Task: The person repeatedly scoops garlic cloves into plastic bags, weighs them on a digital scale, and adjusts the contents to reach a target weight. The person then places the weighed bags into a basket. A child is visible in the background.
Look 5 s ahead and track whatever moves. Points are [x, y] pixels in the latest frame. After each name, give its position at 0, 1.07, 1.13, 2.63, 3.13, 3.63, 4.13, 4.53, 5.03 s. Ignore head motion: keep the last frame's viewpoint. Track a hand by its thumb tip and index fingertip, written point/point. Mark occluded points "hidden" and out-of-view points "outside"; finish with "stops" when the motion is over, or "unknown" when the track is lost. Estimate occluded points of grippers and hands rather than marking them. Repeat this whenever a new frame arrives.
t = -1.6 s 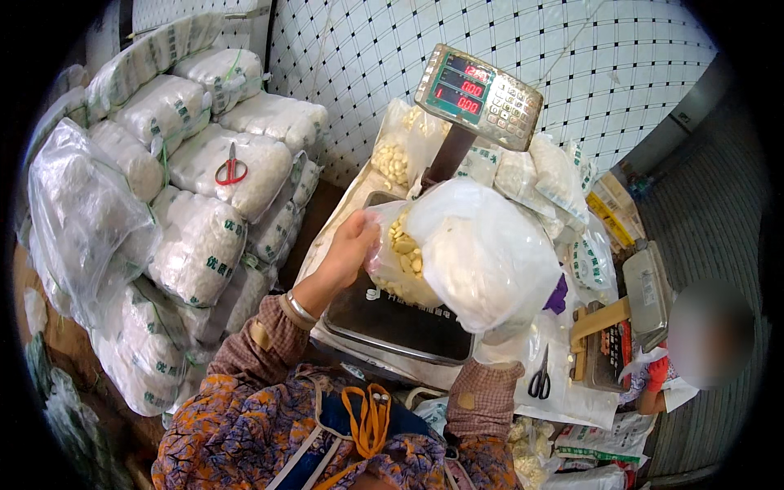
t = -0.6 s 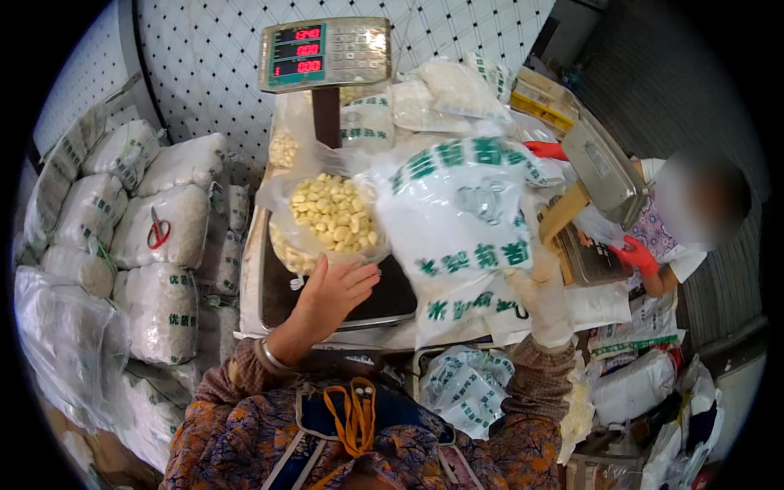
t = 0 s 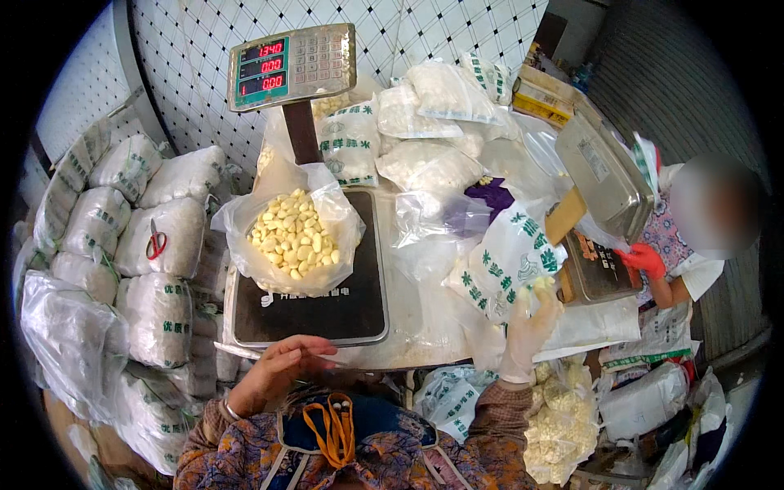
clear plastic bag for garlic cloves: [429, 227] [396, 287] [400, 288] [451, 302] [443, 294] [433, 271] [433, 263] stops
left hand: [299, 349]/[327, 343] [377, 232]/[413, 241] [378, 229]/[422, 245] [407, 267]/[413, 241] [405, 226]/[408, 217] [448, 259]/[457, 203] [284, 268]/[275, 252] [301, 273]/[289, 238] [323, 257]/[296, 204]
right hand: [514, 295]/[534, 286] [434, 375]/[413, 375] [429, 343]/[409, 334] [544, 313]/[542, 315] [504, 322]/[522, 306] [433, 290]/[433, 280] [313, 212]/[313, 197] [308, 220]/[322, 208] [296, 202]/[313, 199]

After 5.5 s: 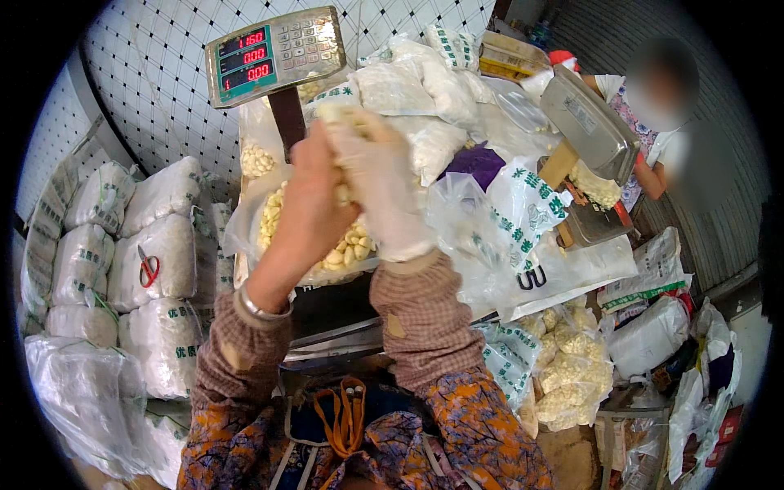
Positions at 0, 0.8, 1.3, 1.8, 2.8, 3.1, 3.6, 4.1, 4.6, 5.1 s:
clear plastic bag of garlic cloves: [306, 235] [306, 235] [306, 235] [293, 231] [308, 239] [300, 236] [297, 243] [305, 238] [296, 230] [309, 281]
clear plastic bag for garlic cloves: [463, 233] [453, 247] [424, 245] stops
handful of peeled garlic cloves: [341, 153] [456, 255] [456, 255] [456, 255] hidden hidden hidden hidden hidden hidden
left hand: [359, 196]/[336, 122] [432, 255]/[436, 240] [286, 285]/[258, 271] [279, 285]/[283, 268] [267, 295]/[264, 275] [265, 292]/[264, 281] [259, 295]/[259, 288] [267, 297]/[267, 289] [201, 212]/[204, 214] [350, 253]/[342, 202]
right hand: [338, 131]/[338, 128] [474, 228]/[484, 223] [306, 240]/[299, 198] [302, 244]/[301, 223] [446, 234]/[454, 227] [289, 254]/[284, 209] [320, 209]/[309, 184] [455, 255]/[458, 228] [402, 149]/[405, 138] [305, 207]/[289, 160]

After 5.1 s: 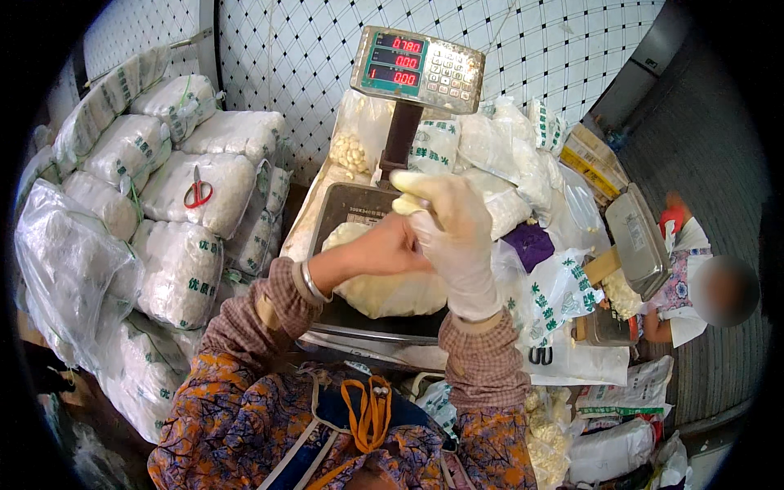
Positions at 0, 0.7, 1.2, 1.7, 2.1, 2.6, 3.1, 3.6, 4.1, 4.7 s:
clear plastic bag of garlic cloves: [386, 279] [381, 270] [382, 261] [378, 264] [375, 260] [369, 263] [373, 268] [363, 238] [371, 262] [377, 267]
left hand: [438, 271]/[447, 227] [384, 184]/[400, 221] [362, 164]/[397, 198] [379, 164]/[411, 195] [380, 160]/[404, 205] [400, 200]/[420, 175] [370, 293]/[373, 282] [389, 257]/[387, 265] [357, 306]/[356, 304] [387, 183]/[386, 229]
right hand: [424, 217]/[436, 175] [409, 198]/[407, 194] [425, 190]/[423, 187] [410, 189]/[406, 186] [418, 195]/[423, 182] [406, 215]/[408, 197] [388, 239]/[393, 243] [466, 164]/[455, 162] [443, 202]/[436, 201] [385, 196]/[388, 184]

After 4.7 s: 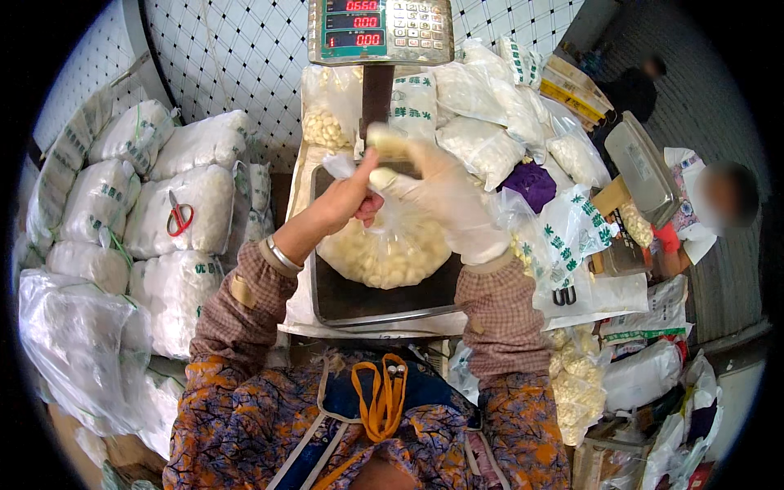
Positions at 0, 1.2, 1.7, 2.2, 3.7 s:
clear plastic bag of garlic cloves: [386, 245] [392, 237] [460, 416] outside hidden
left hand: [376, 155]/[386, 203] [309, 267]/[308, 240] [436, 325]/[443, 317] [494, 442]/[494, 440] [507, 224]/[492, 181]
right hand: [380, 172]/[379, 157] [380, 246]/[389, 214] [466, 426]/[467, 416] outside [537, 292]/[547, 281]

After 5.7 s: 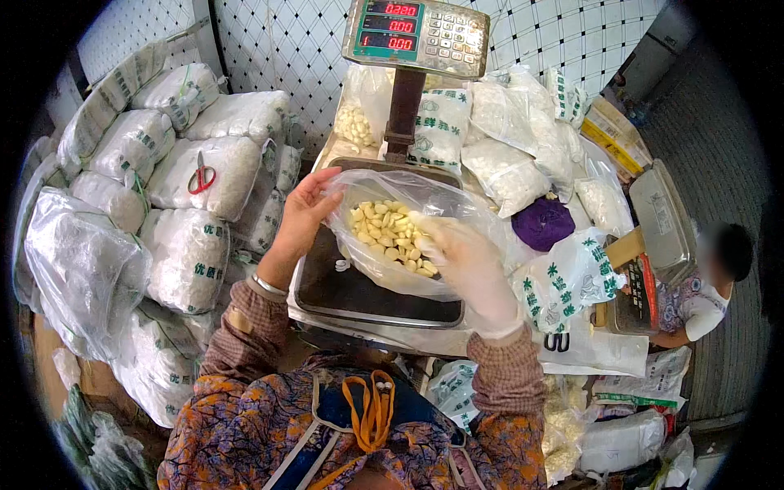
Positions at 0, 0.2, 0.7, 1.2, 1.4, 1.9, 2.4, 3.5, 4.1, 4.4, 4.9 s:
white plastic bag with green print: [566, 282] [566, 282] [557, 283] [602, 317] [591, 351] [639, 396] [596, 378] [539, 352] [371, 276] [403, 259] [401, 249]
clear plastic bag for garlic cloves: [398, 233] [401, 237] [398, 247] [406, 236] [404, 232] [396, 228] [395, 251] [409, 248] [410, 194] [361, 212] [360, 210]
left hand: [338, 197]/[340, 173] [285, 197]/[281, 173] [407, 295]/[413, 280] [379, 201]/[382, 197] [389, 194]/[388, 189] [503, 355]/[521, 319] [399, 227]/[394, 209] [368, 211]/[365, 200] [326, 199]/[339, 187] [327, 287]/[331, 259] [346, 272]/[350, 255]
right hand: [423, 252]/[426, 208] [510, 269]/[508, 240] [587, 264]/[601, 259] [691, 301]/[682, 279] [694, 337]/[684, 312] [719, 409]/[722, 384] [731, 371]/[737, 340] [695, 291]/[708, 258] [387, 208]/[390, 199] [433, 195]/[444, 192] [396, 327]/[406, 294]

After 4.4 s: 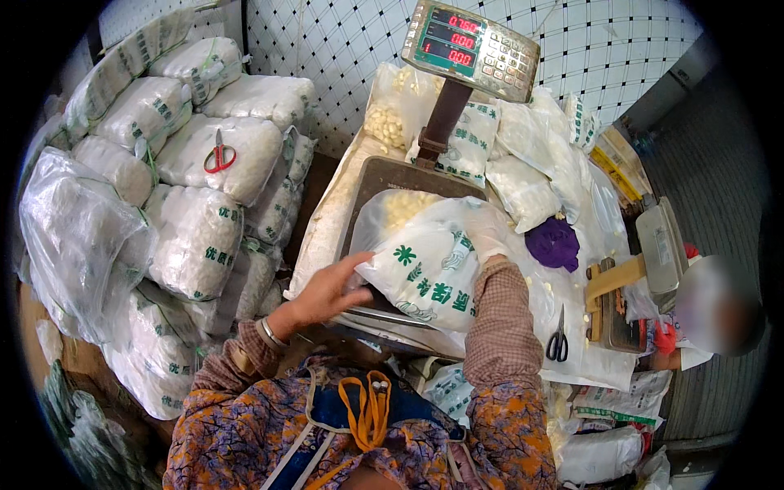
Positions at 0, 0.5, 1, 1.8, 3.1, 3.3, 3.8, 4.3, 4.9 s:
white plastic bag with green print: [429, 263] [439, 255] [466, 224] [423, 180] [538, 179] [581, 185] [542, 417] hidden hidden
clear plastic bag for garlic cloves: [398, 214] [398, 212] [418, 244] [434, 249] [424, 234] [434, 239] [443, 227] [430, 230] [451, 248]
left hand: [362, 286]/[369, 258] [384, 273]/[388, 256] [377, 208]/[388, 171] [379, 145]/[378, 139] [402, 157]/[404, 147] [387, 175]/[384, 135] [447, 223]/[454, 202] [409, 218]/[401, 194] [390, 206]/[391, 207]
right hand: [464, 206]/[472, 204] [427, 330]/[442, 299] [536, 210]/[534, 192] [484, 213]/[489, 213] [604, 162]/[615, 149] [649, 217]/[654, 215] [568, 442]/[575, 444] [576, 398]/[585, 388] [499, 288]/[528, 252]

